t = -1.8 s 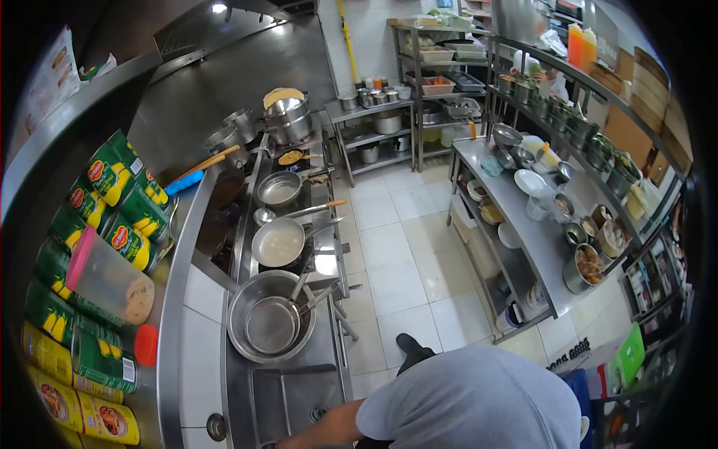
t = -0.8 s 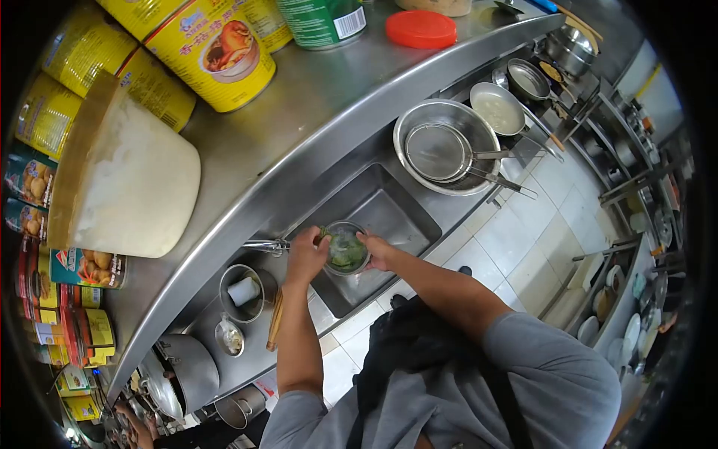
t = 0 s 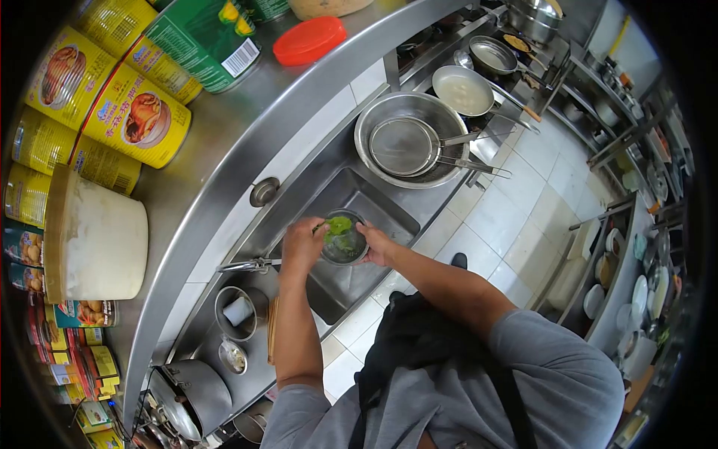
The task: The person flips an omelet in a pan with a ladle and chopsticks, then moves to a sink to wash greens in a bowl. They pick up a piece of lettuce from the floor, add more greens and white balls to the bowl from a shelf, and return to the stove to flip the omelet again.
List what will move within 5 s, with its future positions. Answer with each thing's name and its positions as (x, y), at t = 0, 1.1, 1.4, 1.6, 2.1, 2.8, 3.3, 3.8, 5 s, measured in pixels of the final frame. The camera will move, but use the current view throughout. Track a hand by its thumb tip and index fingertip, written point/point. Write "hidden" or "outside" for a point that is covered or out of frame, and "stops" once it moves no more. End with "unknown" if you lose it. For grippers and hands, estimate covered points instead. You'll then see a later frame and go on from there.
small steel bowl: (342, 238) (353, 238) (339, 209) (342, 185) (549, 215) (662, 288) (668, 292) (674, 293) (645, 247)
bunch of torn greens: (338, 227) (345, 240) (309, 233) (303, 239) (562, 226) (660, 292) (666, 294) (672, 294) (643, 254)
left hand: (328, 229)/(323, 220) (350, 239)/(349, 231) (316, 225)/(315, 223) (311, 229)/(310, 227) (560, 227)/(565, 217) unknown
right hand: (357, 221)/(352, 218) (364, 223)/(365, 217) (360, 218)/(336, 198) (367, 197)/(346, 175) (561, 233)/(553, 210) (659, 299)/(659, 296) (666, 299)/(665, 303) (672, 298)/(670, 303) (646, 266)/(646, 254)

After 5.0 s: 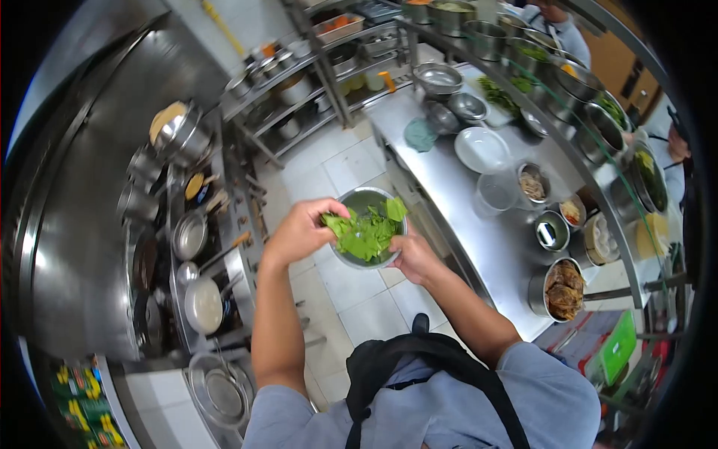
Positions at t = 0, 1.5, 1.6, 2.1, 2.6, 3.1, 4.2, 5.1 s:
small steel bowl: (368, 228) (385, 309) (384, 307) (378, 316) (376, 313) (373, 314) (286, 419) outside
bunch of torn greens: (376, 236) (383, 309) (383, 307) (376, 315) (374, 312) (371, 313) (287, 421) outside
single lettuce leaf: hidden (337, 293) (337, 293) (337, 293) (337, 293) (337, 293) outside hidden
left hand: (345, 229)/(347, 218) (346, 306)/(346, 301) (346, 299)/(345, 295) (336, 303)/(332, 300) (340, 300)/(339, 302) (340, 300)/(338, 302) outside outside
right hand: (389, 244)/(388, 210) (389, 312)/(388, 304) (388, 309)/(387, 302) (383, 316)/(383, 309) (381, 312)/(381, 305) (379, 313)/(378, 305) (289, 415)/(279, 409) outside

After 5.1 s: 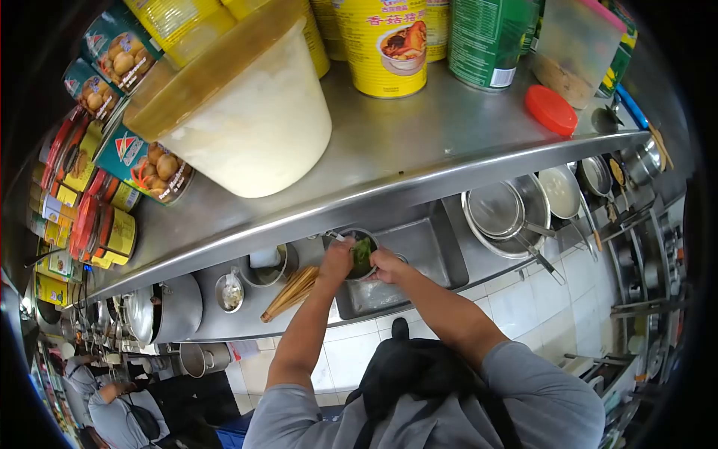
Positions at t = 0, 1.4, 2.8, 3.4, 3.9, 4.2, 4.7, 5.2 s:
small steel bowl: (355, 254) (360, 260) (382, 264) (432, 209) (429, 260) (463, 283) (574, 382) (591, 429)
bunch of torn greens: (361, 254) (364, 264) (385, 268) (375, 249) (430, 266) (461, 287) (568, 383) (588, 427)
left hand: (354, 255)/(359, 246) (355, 256)/(357, 250) (390, 268)/(393, 261) (381, 255)/(377, 247) (367, 240)/(366, 238) (336, 229)/(327, 225) (562, 307)/(560, 300) (568, 335)/(564, 333)
right hand: (369, 261)/(362, 243) (374, 268)/(369, 244) (398, 270)/(395, 250) (447, 233)/(441, 200) (436, 276)/(431, 260) (465, 308)/(468, 299) (569, 393)/(572, 389) (587, 438)/(583, 436)

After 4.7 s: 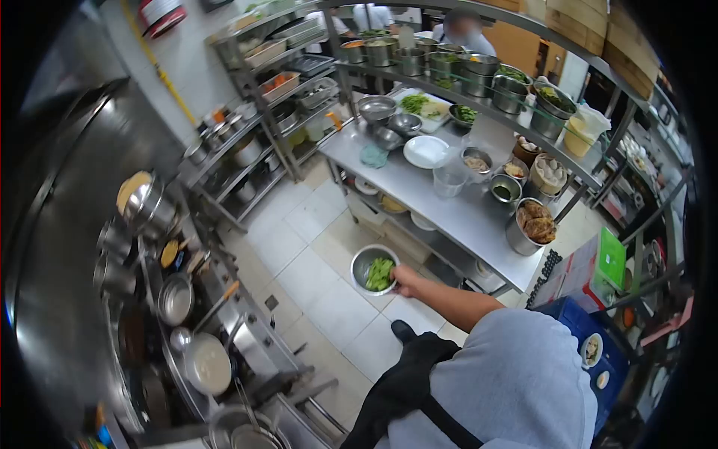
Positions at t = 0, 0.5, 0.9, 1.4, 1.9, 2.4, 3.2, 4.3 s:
small steel bowl: (375, 269) (412, 167) (412, 167) (412, 167) (412, 167) hidden hidden hidden
bunch of torn greens: (379, 274) (411, 173) (411, 173) (411, 173) (411, 173) hidden hidden hidden
pale meat pieces: hidden hidden hidden hidden (390, 127) (255, 180) (255, 198) hidden
left hand: (306, 400)/(301, 398) (331, 316)/(331, 321) (319, 289)/(320, 295) (318, 219)/(316, 224) (364, 136)/(364, 133) (250, 179)/(249, 180) (126, 301)/(123, 300) (198, 256)/(195, 263)
right hand: (388, 274)/(383, 266) (424, 178)/(424, 182) (473, 161)/(468, 157) (479, 156)/(480, 159) (396, 124)/(391, 125) (261, 171)/(260, 173) (252, 202)/(254, 201) (220, 262)/(224, 264)

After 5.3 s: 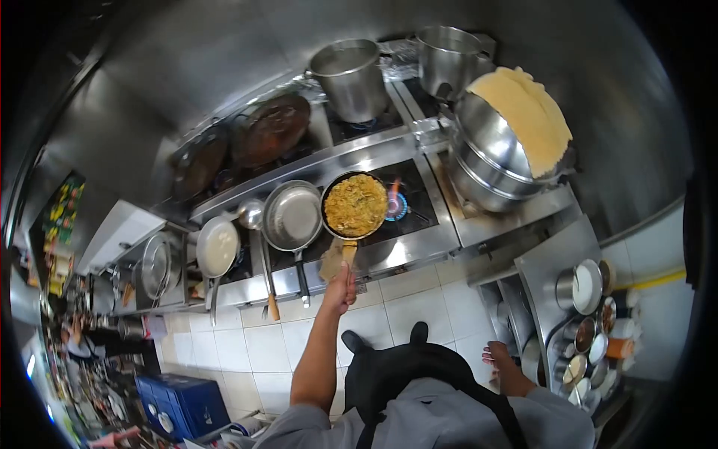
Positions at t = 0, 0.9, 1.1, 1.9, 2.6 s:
small frying pan with omelet: (355, 205) (241, 190) (287, 212) (388, 201) (388, 200)
left hand: (342, 260)/(350, 279) (239, 232)/(252, 251) (281, 259)/(291, 279) (391, 260)/(383, 261) (65, 266)/(63, 263)
right hand: (488, 342)/(488, 341) (472, 341)/(472, 339) (478, 330)/(477, 329) (489, 379)/(487, 382) (390, 323)/(396, 308)

